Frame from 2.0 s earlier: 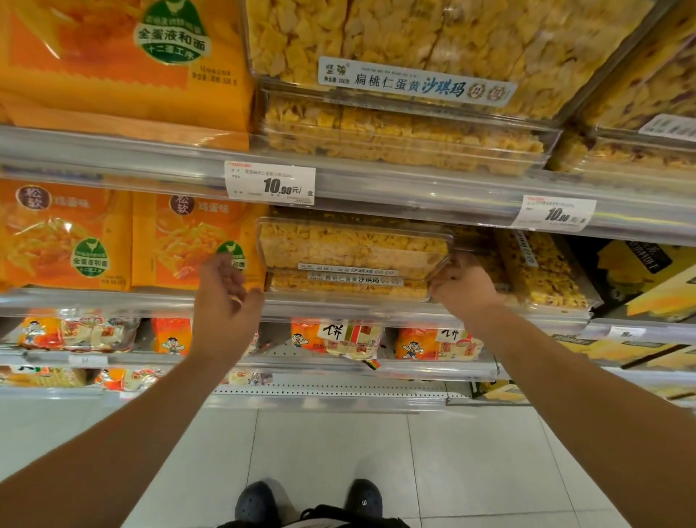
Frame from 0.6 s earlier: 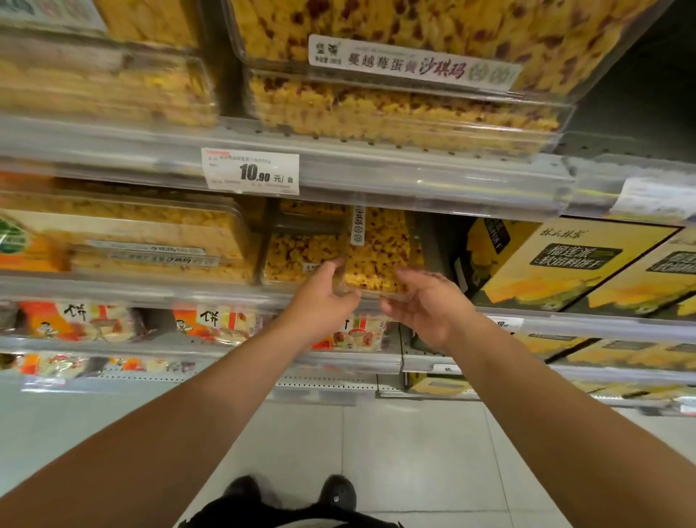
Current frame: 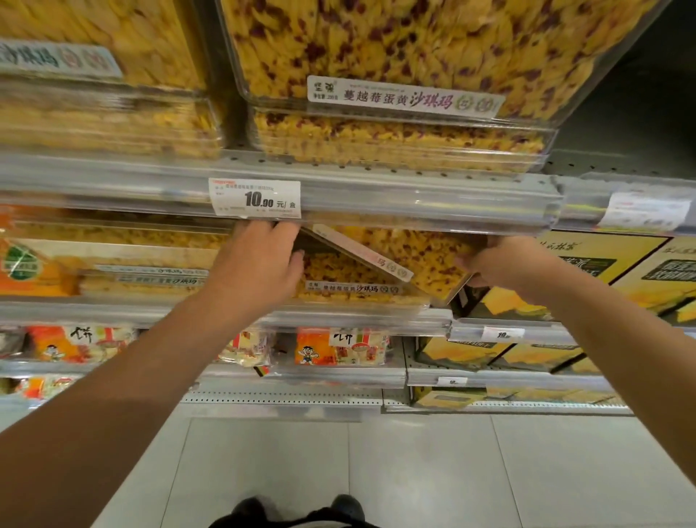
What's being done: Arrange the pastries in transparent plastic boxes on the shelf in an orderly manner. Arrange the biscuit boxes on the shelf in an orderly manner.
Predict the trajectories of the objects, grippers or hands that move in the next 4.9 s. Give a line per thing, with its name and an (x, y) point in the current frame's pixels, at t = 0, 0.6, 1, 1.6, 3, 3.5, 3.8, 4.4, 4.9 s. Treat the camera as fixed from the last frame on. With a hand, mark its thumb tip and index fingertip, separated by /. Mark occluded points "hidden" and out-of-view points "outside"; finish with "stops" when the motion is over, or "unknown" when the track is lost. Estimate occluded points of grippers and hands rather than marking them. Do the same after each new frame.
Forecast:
clear box of cranberry sachima pastry: (394, 257) (367, 262) (355, 260) (349, 262) (309, 259) (309, 259) (309, 259) hidden hidden
left hand: (301, 251)/(296, 222) (284, 262)/(290, 208) (268, 252)/(275, 211) (267, 256)/(255, 217) (478, 260)/(522, 192) (583, 236)/(617, 157) unknown
right hand: (456, 263)/(458, 255) (450, 265)/(436, 230) (435, 261)/(425, 230) (433, 271)/(437, 231) outside (685, 209)/(671, 168) outside outside unknown

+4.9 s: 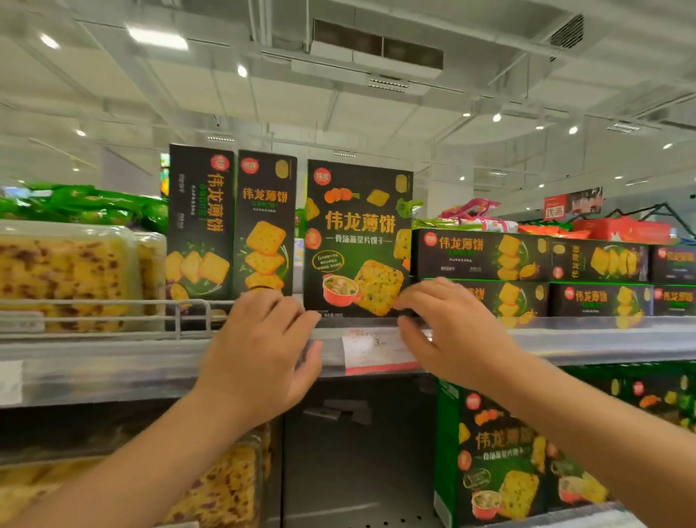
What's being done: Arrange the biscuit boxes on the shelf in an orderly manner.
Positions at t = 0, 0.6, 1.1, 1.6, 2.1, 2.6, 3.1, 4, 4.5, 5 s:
large black-green vegetable cracker box: (357, 240) (357, 240) (357, 240) (357, 240) (357, 244) (371, 227) (445, 331) (360, 469) (392, 461) (387, 452)
left hand: (313, 342)/(306, 319) (313, 345)/(308, 320) (314, 344)/(311, 317) (260, 291)/(243, 232) (256, 282)/(207, 217) (255, 279)/(204, 217) (413, 311)/(388, 256) (323, 489)/(316, 424) (350, 474)/(356, 414) (365, 484)/(333, 428)
right hand: (400, 318)/(390, 303) (241, 194)/(262, 157) (245, 195)/(261, 145) (261, 197)/(269, 152) (337, 218)/(346, 178) (363, 197)/(363, 130) (440, 287)/(415, 192) (421, 503)/(418, 422) (406, 500)/(407, 452) (406, 506)/(435, 440)

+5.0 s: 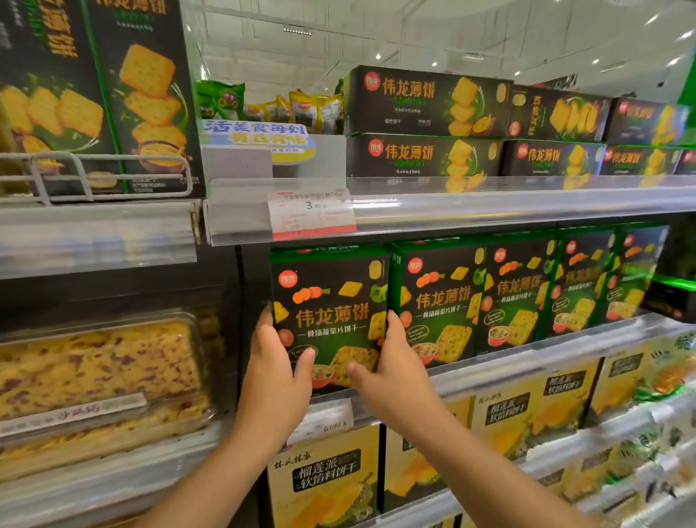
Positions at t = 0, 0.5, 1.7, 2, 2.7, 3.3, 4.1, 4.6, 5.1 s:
slim black biscuit box with upright print: (147, 87) (147, 87) (168, 62) (208, 54) (258, 165) (252, 162) stops
slim black biscuit box with lengthwise print: (49, 87) (49, 87) (87, 66) (92, 59) (111, 62) (137, 72) (250, 53) (298, 114) (303, 117)
left hand: (310, 347)/(276, 303) (322, 346)/(288, 298) (145, 182)/(127, 162) (142, 183)/(123, 159) (134, 183)/(119, 160) (128, 182)/(108, 171) (157, 191)/(137, 147) (159, 173)/(114, 96) (169, 134)/(158, 81)
right hand: (349, 360)/(378, 305) (344, 377)/(369, 309) (173, 81)/(199, 42) (250, 81)/(211, 14) (274, 153)/(237, 123) (36, 95)/(75, 82) (195, 29)/outside (257, 85)/(220, 57) (321, 74)/(281, 8)

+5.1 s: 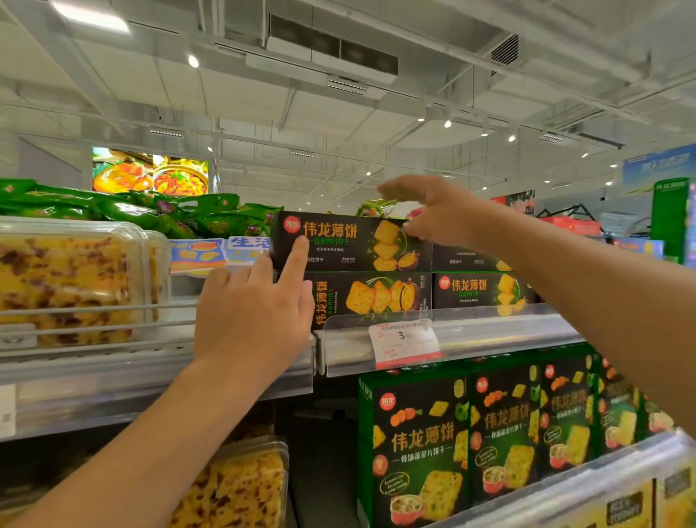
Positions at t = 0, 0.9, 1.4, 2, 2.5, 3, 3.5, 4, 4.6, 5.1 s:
slim black biscuit box with lengthwise print: (353, 243) (273, 237) (273, 237) hidden hidden hidden hidden hidden hidden hidden
large black-green vegetable cracker box: (672, 218) (672, 218) (672, 218) (672, 218) (672, 218) (672, 218) (672, 218) (666, 226) (692, 219) outside
left hand: (300, 281)/(290, 239) (453, 319)/(437, 279) (594, 350)/(574, 324) (648, 354)/(603, 345) outside/(684, 334) (682, 351)/(669, 321) outside/(688, 311) outside outside outside
right hand: (405, 230)/(376, 188) (485, 257)/(469, 222) (615, 327)/(600, 298) (668, 344)/(642, 319) outside/(690, 310) outside outside outside/(686, 233) outside outside

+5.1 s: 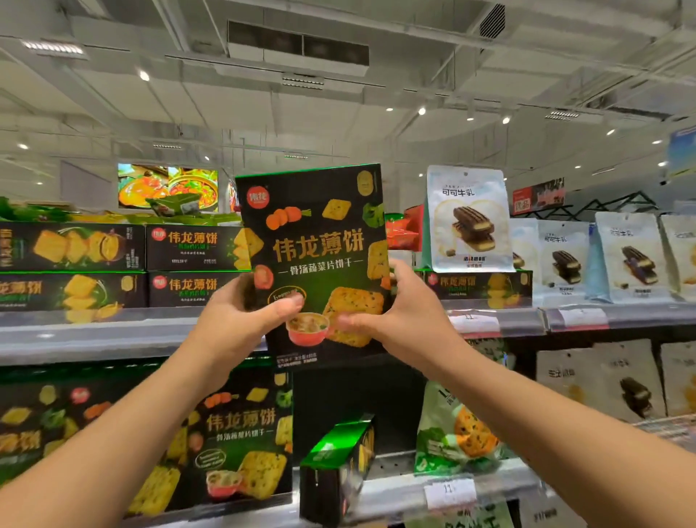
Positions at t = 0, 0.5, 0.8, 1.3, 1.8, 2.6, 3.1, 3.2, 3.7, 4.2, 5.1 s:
large black-green vegetable cracker box: (318, 265) (255, 316) (253, 315) (250, 316) (209, 290) (212, 314) (208, 315) (210, 314) (244, 328) (341, 352) (349, 414)
slim black biscuit box with green side: (338, 468) (338, 468) (333, 470) (341, 433) (354, 331) (352, 244) (347, 245) (347, 245) (357, 247) stops
left hand: (306, 304)/(290, 278) (226, 343)/(210, 310) (221, 345)/(222, 325) (218, 347)/(221, 326) (167, 312)/(170, 296) (169, 337)/(177, 318) (175, 339)/(177, 323) (174, 340)/(178, 324) (201, 363)/(203, 327) (308, 398)/(309, 347) (257, 394)/(274, 320)
right hand: (335, 322)/(358, 266) (377, 479)/(349, 423) (343, 498)/(336, 430) (339, 463)/(338, 406) (364, 377)/(358, 295) (340, 267)/(330, 214) (336, 270)/(330, 221) (335, 270)/(331, 221) (329, 245)/(306, 219) (380, 343)/(372, 278) (365, 388)/(368, 347)

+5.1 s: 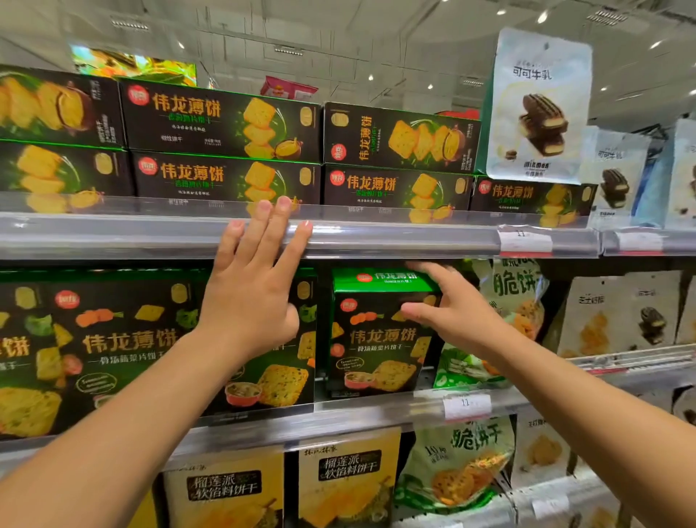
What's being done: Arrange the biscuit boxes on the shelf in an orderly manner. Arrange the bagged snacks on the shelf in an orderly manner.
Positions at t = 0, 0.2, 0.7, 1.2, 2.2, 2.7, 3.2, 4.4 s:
large black-green vegetable cracker box: (381, 332) (372, 333) (366, 333) (377, 328) (377, 328) (377, 328) (377, 328) hidden
pale blue cocoa milk snack pouch: (538, 108) (538, 108) (538, 108) (538, 108) (538, 108) (540, 112) (558, 106) (651, 144)
left hand: (278, 308)/(297, 224) (278, 307)/(297, 222) (278, 310)/(299, 223) (350, 318)/(359, 249) (493, 285)/(489, 220) (493, 283)/(487, 222) (509, 280)/(492, 227) (632, 164)/(609, 122)
right hand: (400, 306)/(402, 262) (390, 293)/(387, 265) (382, 292)/(384, 262) (484, 297)/(483, 266) (566, 265)/(553, 236) (543, 137)/(556, 121) (557, 139)/(579, 113) (654, 166)/(674, 142)

